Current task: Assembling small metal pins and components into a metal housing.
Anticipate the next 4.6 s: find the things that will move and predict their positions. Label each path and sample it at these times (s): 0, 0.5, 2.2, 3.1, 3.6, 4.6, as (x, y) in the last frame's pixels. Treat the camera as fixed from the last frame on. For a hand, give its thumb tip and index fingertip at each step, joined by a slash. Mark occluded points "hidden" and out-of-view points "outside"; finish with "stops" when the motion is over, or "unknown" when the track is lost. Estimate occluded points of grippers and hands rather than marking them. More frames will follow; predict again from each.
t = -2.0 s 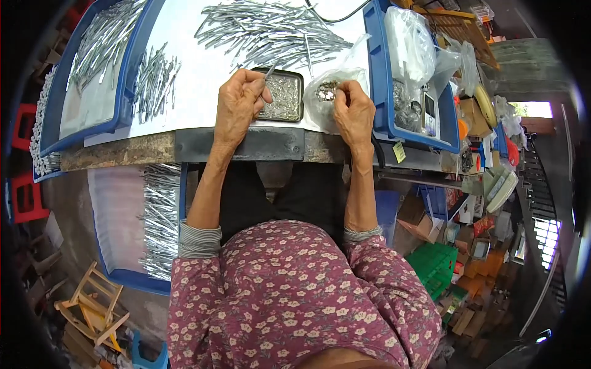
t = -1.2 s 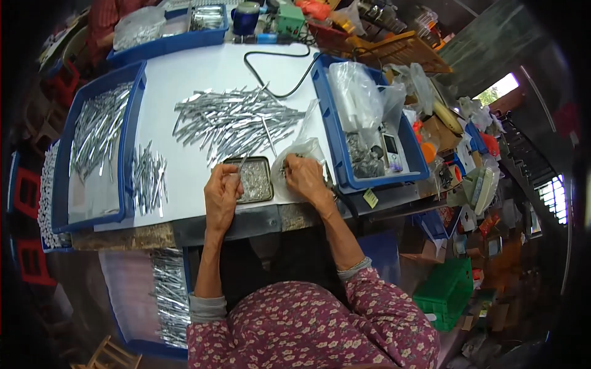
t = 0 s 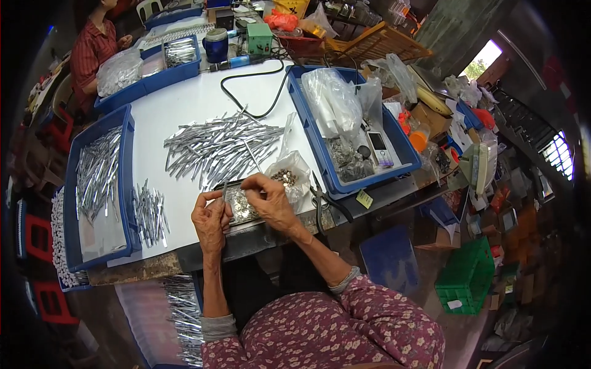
slim silver metal housing: (224, 191) (222, 197) (222, 192) (219, 193) (215, 196) (212, 193)
right hand: (249, 193)/(245, 189) (227, 195)/(225, 192) (224, 199)/(227, 189) (224, 198)/(224, 180) (219, 194)/(221, 182) (212, 190)/(215, 183)

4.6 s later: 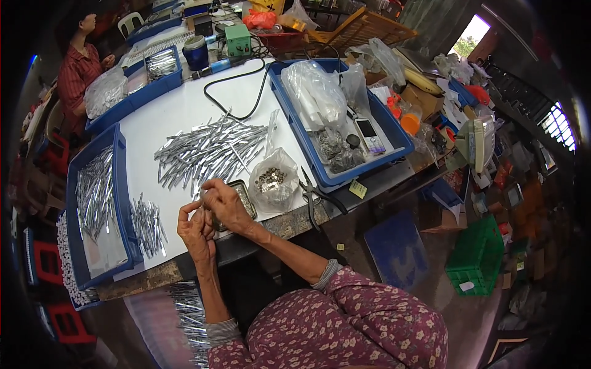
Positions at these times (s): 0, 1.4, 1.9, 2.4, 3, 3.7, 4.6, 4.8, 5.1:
slim silver metal housing: (202, 200) (197, 200) (198, 199) (188, 203) hidden hidden hidden hidden hidden
left hand: (198, 210)/(197, 205) (200, 210)/(193, 205) (199, 210)/(196, 202) (190, 213)/(190, 206) (147, 229)/(147, 220) (186, 199)/(186, 191) (191, 182)/(190, 184) (188, 183)/(187, 185) (183, 190)/(182, 191)
right hand: (202, 197)/(204, 190) (200, 195)/(199, 180) (212, 199)/(212, 185) (226, 213)/(222, 200) (232, 207)/(227, 198) (227, 202)/(228, 194) (237, 216)/(233, 209) stops

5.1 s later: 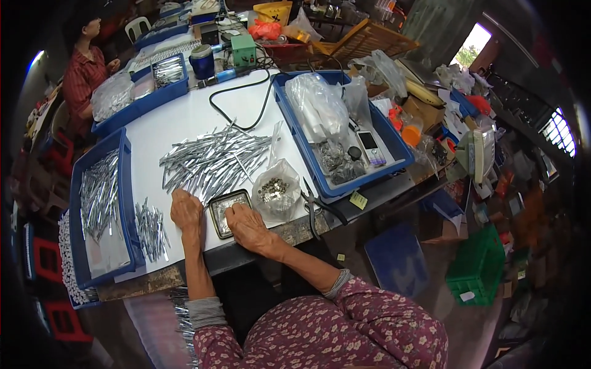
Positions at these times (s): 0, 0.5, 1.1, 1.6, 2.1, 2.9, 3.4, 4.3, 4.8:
slim silver metal housing: hidden hidden (195, 199) (201, 200) (217, 206) (218, 201) stops
left hand: (187, 196)/(186, 197) (183, 197)/(182, 199) (187, 191)/(188, 191) (199, 204)/(199, 194) (215, 210)/(217, 203) (218, 213)/(218, 205) (216, 212)/(213, 203) (221, 214)/(218, 207) (220, 213)/(219, 206)
right hand: (236, 223)/(233, 217) (235, 221)/(234, 217) (235, 217)/(235, 213) (233, 217)/(235, 213) (228, 212)/(232, 210) (224, 212)/(227, 210) (222, 214)/(224, 211) (230, 218)/(230, 214) (231, 217)/(231, 214)

